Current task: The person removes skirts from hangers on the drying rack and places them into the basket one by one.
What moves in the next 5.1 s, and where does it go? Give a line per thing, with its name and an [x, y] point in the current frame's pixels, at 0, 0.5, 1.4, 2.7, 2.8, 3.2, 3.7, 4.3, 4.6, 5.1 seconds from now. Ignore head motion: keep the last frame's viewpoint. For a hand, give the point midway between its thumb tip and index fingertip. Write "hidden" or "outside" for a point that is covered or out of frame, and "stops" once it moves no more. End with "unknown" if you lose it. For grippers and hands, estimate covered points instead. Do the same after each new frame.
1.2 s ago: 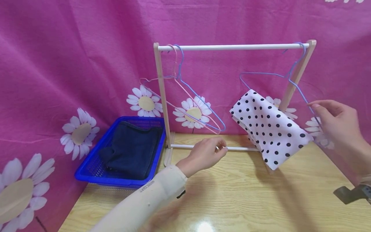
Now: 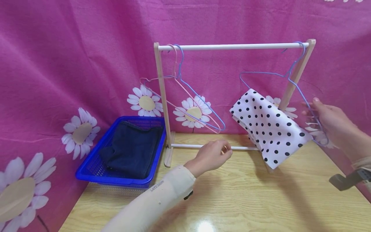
white polka dot skirt: [269, 128] [269, 128] [266, 128] [265, 129] [265, 128] [265, 128] [264, 129] [262, 129] [260, 129] [255, 129]
blue wire hanger: [288, 92] [287, 92] [285, 91] [283, 91] [283, 91] [282, 91] [281, 91] [278, 91] [275, 91] [270, 91]
right hand: [303, 102] [299, 105] [297, 107] [295, 108] [294, 108] [294, 108] [293, 108] [290, 107] [288, 107] [283, 108]

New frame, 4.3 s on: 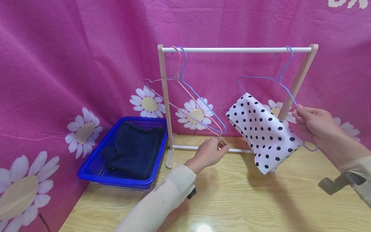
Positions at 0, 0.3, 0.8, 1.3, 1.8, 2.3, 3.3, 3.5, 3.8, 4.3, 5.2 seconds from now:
white polka dot skirt: [263, 131] [261, 131] [256, 131] [251, 131] [246, 131] [242, 131] [237, 130] [236, 130] [234, 129] [233, 129] [231, 129]
blue wire hanger: [279, 95] [277, 95] [271, 94] [266, 94] [261, 94] [255, 94] [252, 94] stops
left hand: [228, 145] [229, 145] [230, 148] [233, 152] [234, 154] [234, 150] [228, 147] [225, 144] [221, 137] [218, 130] [221, 132]
right hand: [291, 111] [289, 111] [284, 111] [279, 110] [274, 110] [268, 110] stops

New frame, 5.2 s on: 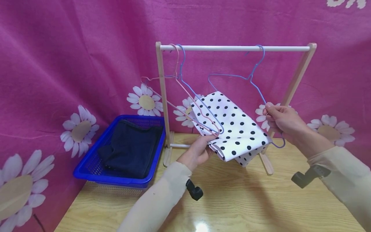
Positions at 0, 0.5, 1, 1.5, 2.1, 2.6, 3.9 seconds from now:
white polka dot skirt: [229, 128] [228, 129] [227, 132] [225, 134] [223, 137] [221, 138] [215, 140]
left hand: [219, 131] [219, 133] [219, 137] [219, 142] [215, 145] [213, 148] [204, 153]
right hand: [263, 110] [264, 109] [264, 109] [265, 108] [264, 108] [265, 107] [270, 106]

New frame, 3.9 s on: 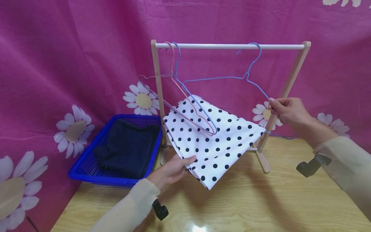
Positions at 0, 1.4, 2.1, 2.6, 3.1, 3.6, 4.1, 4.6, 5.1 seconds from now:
white polka dot skirt: [212, 139] [216, 147] [214, 148] [213, 149] [215, 143] [216, 145] [221, 150] [222, 152] [220, 149]
left hand: [200, 152] [208, 168] [202, 169] [200, 170] [194, 153] [192, 151] [199, 165] [199, 166] [195, 161]

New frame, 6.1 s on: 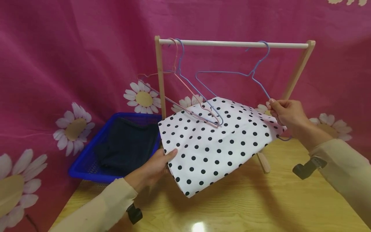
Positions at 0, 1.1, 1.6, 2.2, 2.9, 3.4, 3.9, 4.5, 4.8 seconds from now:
white polka dot skirt: [216, 140] [212, 139] [212, 139] [202, 164] [198, 174] [194, 165] [187, 155] [176, 142] [171, 138]
left hand: [182, 148] [175, 147] [174, 147] [173, 150] [175, 153] [174, 142] [169, 130] [164, 116] [161, 113]

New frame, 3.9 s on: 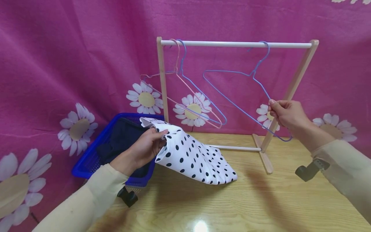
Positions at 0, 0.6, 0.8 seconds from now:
white polka dot skirt: [188, 156] [177, 142] [173, 138]
left hand: [171, 130] [166, 117] [162, 113]

